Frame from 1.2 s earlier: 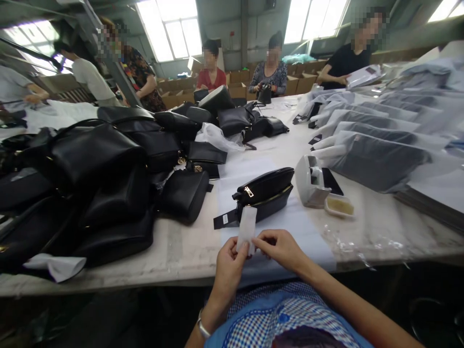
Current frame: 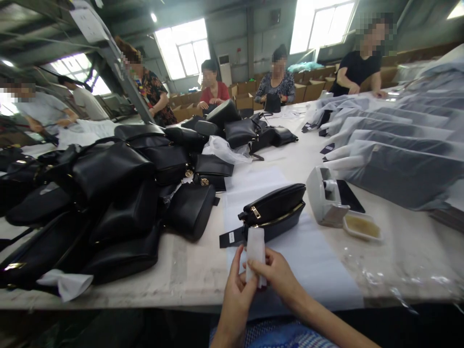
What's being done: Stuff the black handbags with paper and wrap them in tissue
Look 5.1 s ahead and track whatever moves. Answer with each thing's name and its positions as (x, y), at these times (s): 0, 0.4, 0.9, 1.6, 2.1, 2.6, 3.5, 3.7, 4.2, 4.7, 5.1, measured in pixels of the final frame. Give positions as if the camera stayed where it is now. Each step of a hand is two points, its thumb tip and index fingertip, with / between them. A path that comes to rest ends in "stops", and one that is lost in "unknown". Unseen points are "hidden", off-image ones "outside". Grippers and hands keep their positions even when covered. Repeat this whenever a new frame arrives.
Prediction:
black handbag with gold zipper: (276, 211) (276, 211) (277, 213) (271, 218) (271, 216) (273, 220) (274, 225) (275, 224) (273, 220) (272, 222) (274, 225)
large white tissue sheet: (289, 242) (289, 242) (289, 242) (289, 242) (261, 195) (276, 210) (276, 227) (274, 226) (270, 239) stops
left hand: (256, 270)/(241, 249) (243, 248)/(221, 225) (226, 246)/(237, 215) (265, 237)/(263, 205) (269, 240)/(265, 209) (272, 241)/(279, 232) (275, 243)/(278, 222) (275, 244)/(277, 223) (276, 245)/(277, 224) (275, 244)/(276, 224) (277, 237)/(274, 214)
right hand: (246, 263)/(246, 257) (298, 209)/(299, 182) (314, 210)/(288, 202) (266, 176)/(258, 171) (254, 169)/(252, 170) (279, 186)/(272, 189) (314, 211)/(290, 195) (316, 214)/(298, 205) (311, 318)/(297, 281) (309, 301)/(304, 302) (302, 261)/(298, 265)

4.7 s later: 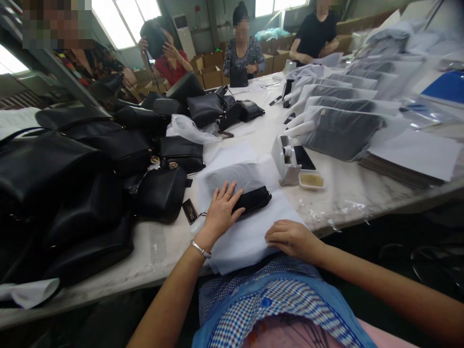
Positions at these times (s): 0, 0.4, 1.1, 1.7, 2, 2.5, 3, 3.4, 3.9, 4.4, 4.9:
large white tissue sheet: (243, 208) (241, 204) (238, 185) stops
left hand: (242, 208)/(243, 191) (241, 200)/(238, 182) (229, 192)/(231, 194) (229, 182)/(229, 172) (242, 191)/(247, 186) (240, 197)/(245, 185) stops
right hand: (269, 243)/(267, 245) (262, 215)/(260, 219) (256, 183)/(249, 184) (247, 176)/(250, 177) (248, 175)/(248, 174) (297, 159)/(296, 163) (297, 162)/(295, 163) (291, 176)/(291, 179) (287, 177)/(283, 182) (246, 175)/(251, 168) (290, 151)/(291, 151)

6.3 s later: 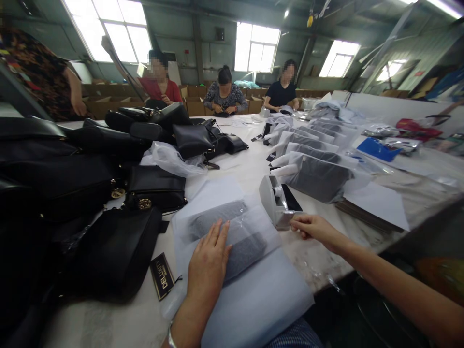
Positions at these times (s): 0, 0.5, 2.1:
left hand: (226, 245)/(227, 224) (204, 243)/(217, 219) (231, 228)/(222, 208)
right hand: (290, 223)/(293, 230) (283, 237)/(278, 235) (251, 255)/(241, 238)

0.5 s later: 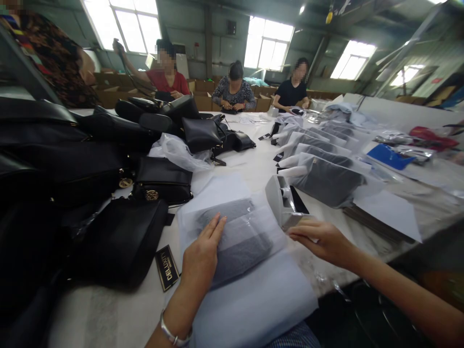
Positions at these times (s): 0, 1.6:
left hand: (211, 239)/(225, 216) (241, 226)/(231, 205)
right hand: (293, 238)/(287, 236) (256, 254)/(248, 236)

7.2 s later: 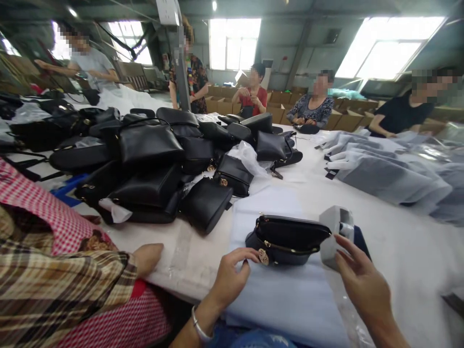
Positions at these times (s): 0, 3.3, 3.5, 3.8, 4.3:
black handbag with gold zipper: (289, 241) (281, 238) (273, 209) (235, 101) (256, 114)
left hand: (247, 262)/(259, 261) (207, 206)/(201, 196) (202, 216)/(197, 204) (203, 218)/(198, 204) (192, 210)/(186, 206)
right hand: (335, 252)/(337, 236) (305, 233)/(298, 222) (291, 197)/(291, 192) (248, 102)/(250, 85) (232, 198)/(233, 196)

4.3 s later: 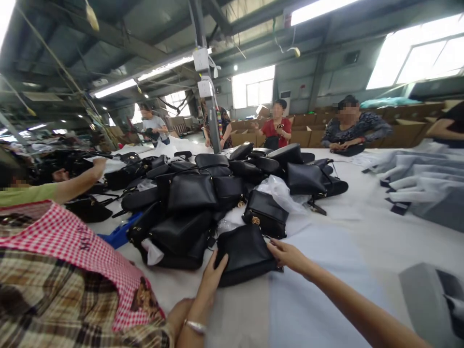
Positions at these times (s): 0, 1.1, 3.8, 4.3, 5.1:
black handbag with gold charm: (245, 254) (360, 345) outside stops
small white paper sheet: hidden hidden (263, 243) outside outside
left hand: (226, 256)/(219, 249) outside/(348, 343) (236, 233)/(238, 226) (311, 332)/(307, 319) (320, 347)/(313, 336)
right hand: (268, 245)/(268, 240) (435, 336)/(392, 306) outside/(321, 347) outside (327, 347)/(311, 334)

